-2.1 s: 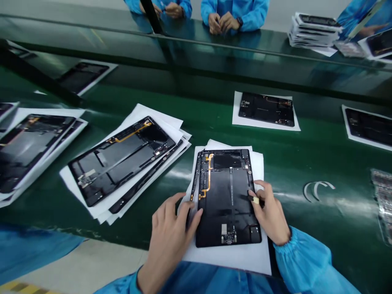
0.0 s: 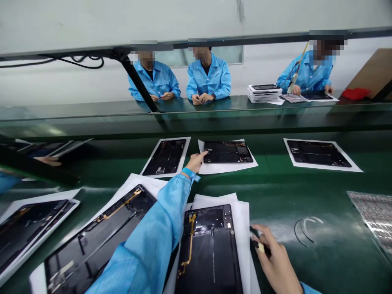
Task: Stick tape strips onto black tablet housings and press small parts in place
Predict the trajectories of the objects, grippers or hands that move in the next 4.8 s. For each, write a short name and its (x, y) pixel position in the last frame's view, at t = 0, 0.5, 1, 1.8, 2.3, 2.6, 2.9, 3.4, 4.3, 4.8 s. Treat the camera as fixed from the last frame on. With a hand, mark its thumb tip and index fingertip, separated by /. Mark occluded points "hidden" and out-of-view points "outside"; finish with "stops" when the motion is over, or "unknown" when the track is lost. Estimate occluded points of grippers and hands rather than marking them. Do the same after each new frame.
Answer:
black tablet housing on white sheet: (228, 152) (216, 247) (208, 275) stops
black tweezers: (260, 242) (262, 227) (265, 228) (255, 243) (255, 240) (255, 240) (256, 236) (252, 238) (218, 245) outside
left hand: (211, 151)/(210, 152) (207, 292)/(208, 266) outside (226, 232)/(228, 234) (224, 236)/(226, 239) (224, 235)/(225, 237) (223, 237)/(225, 240) (222, 235)/(224, 237) outside outside
right hand: (257, 243)/(251, 228) (253, 218)/(250, 224) (248, 224)/(254, 230) (241, 241)/(238, 241) (243, 239)/(241, 238) (242, 239)/(241, 239) (243, 234)/(242, 235) (239, 237)/(238, 239) (211, 249)/(209, 250) outside

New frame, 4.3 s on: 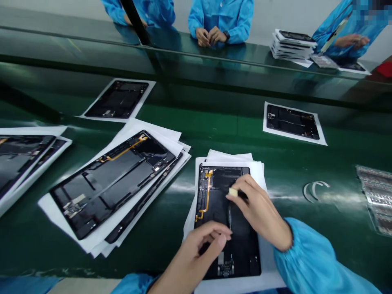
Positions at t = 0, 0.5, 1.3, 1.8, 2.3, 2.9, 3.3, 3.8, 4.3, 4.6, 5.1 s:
black tweezers: (240, 194) (246, 280) (253, 268) (255, 208) (323, 206) (251, 241) (251, 240) (250, 241) (251, 240) (251, 240) (240, 240)
thin dark tape strip: hidden (236, 239) (240, 234) (234, 279) (234, 241) (234, 208) stops
thin white tape backing strip: hidden hidden hidden (244, 225) (314, 191) hidden hidden hidden hidden hidden hidden
left hand: (223, 234)/(229, 237) (238, 246)/(239, 254) (228, 251)/(247, 242) unknown
right hand: (233, 197)/(231, 198) (263, 258)/(237, 244) (272, 255)/(248, 238) (261, 203)/(251, 200) (330, 208)/(322, 194) (261, 231)/(240, 214) (261, 231)/(241, 214) (261, 231)/(241, 215) (262, 231)/(240, 215) (261, 231)/(241, 214) (239, 225)/(237, 227)

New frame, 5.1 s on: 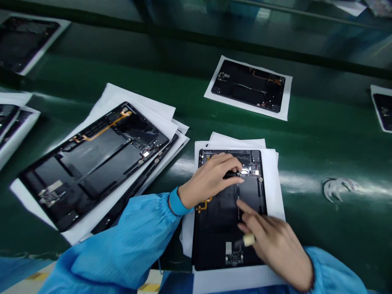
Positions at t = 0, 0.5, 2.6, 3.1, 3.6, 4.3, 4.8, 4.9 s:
black tablet housing on white sheet: (230, 208) (230, 208) (260, 110) (239, 53) stops
black tablet housing on white sheet: (249, 85) (249, 85) outside (218, 206) stops
black tweezers: (244, 241) (247, 215) hidden (293, 81) (307, 190) (282, 183) stops
thin dark tape strip: (238, 204) (238, 203) (258, 116) hidden hidden hidden hidden hidden
left hand: (241, 180)/(239, 172) (236, 261)/(236, 219) outside unknown
right hand: (245, 225)/(242, 224) (253, 200)/(245, 200) (284, 114)/(277, 125) (284, 81)/(281, 90) (296, 182)/(280, 186) (267, 180)/(266, 181) stops

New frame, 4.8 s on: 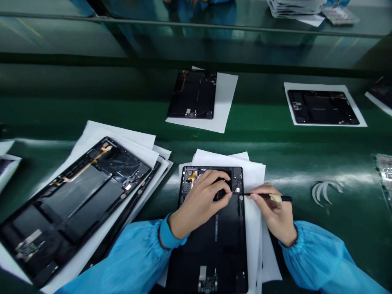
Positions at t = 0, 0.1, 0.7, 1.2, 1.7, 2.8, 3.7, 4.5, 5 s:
black tweezers: (267, 196) (268, 198) (264, 200) (270, 198) (223, 193) hidden (336, 202) (247, 252) (248, 253)
left hand: (228, 192)/(228, 195) (228, 193)/(228, 196) (227, 193)/(229, 196) (229, 190)/(229, 193) (204, 187)/(205, 185) unknown
right hand: (253, 196)/(253, 197) (253, 196)/(253, 197) (247, 196)/(245, 198) (255, 197)/(255, 198) (227, 197)/(221, 189) outside/(230, 261) (349, 212)/(337, 194) (259, 240)/(237, 229) (258, 240)/(235, 228)

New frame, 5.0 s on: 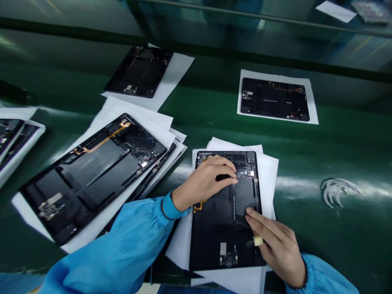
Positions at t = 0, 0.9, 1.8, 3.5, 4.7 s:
black tablet housing on white sheet: (274, 99) (274, 99) (274, 99) (226, 97) (231, 222)
black tweezers: (255, 242) (251, 243) (263, 230) (274, 206) (296, 202)
left hand: (237, 181)/(237, 181) (237, 180)/(236, 181) (191, 184)/(190, 181) (202, 78)/(198, 79) (246, 292)/(251, 269)
right hand: (265, 232)/(244, 217) (266, 234)/(244, 219) (265, 217)/(249, 203) (270, 206)/(264, 197) (284, 196)/(285, 207)

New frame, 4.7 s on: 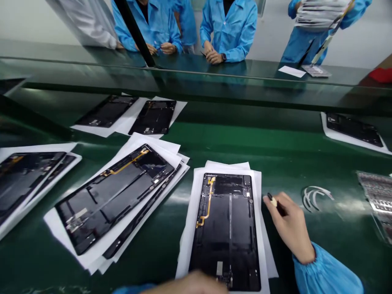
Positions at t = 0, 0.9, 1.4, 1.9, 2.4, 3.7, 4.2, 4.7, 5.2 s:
black tweezers: (276, 203) (273, 204) (269, 200) (273, 201) (279, 198) (249, 278) (244, 267) (251, 210) (327, 212)
thin dark tape strip: hidden hidden hidden hidden hidden (238, 242) (239, 236) (229, 283) (233, 251)
thin white tape backing strip: hidden hidden hidden hidden hidden hidden hidden (240, 233) (313, 198)
left hand: (236, 273)/(241, 260) (238, 198)/(241, 200) (238, 196)/(241, 197) (239, 197)/(242, 195) (232, 185)/(236, 178) (239, 254)/(243, 251) (238, 245)/(248, 241) unknown
right hand: (266, 199)/(270, 211) (259, 201)/(258, 202) (254, 199)/(253, 200) (258, 201)/(259, 200) (273, 194)/(262, 191) (258, 264)/(239, 245) (261, 260)/(243, 238) (253, 212)/(243, 207) (333, 214)/(327, 202)

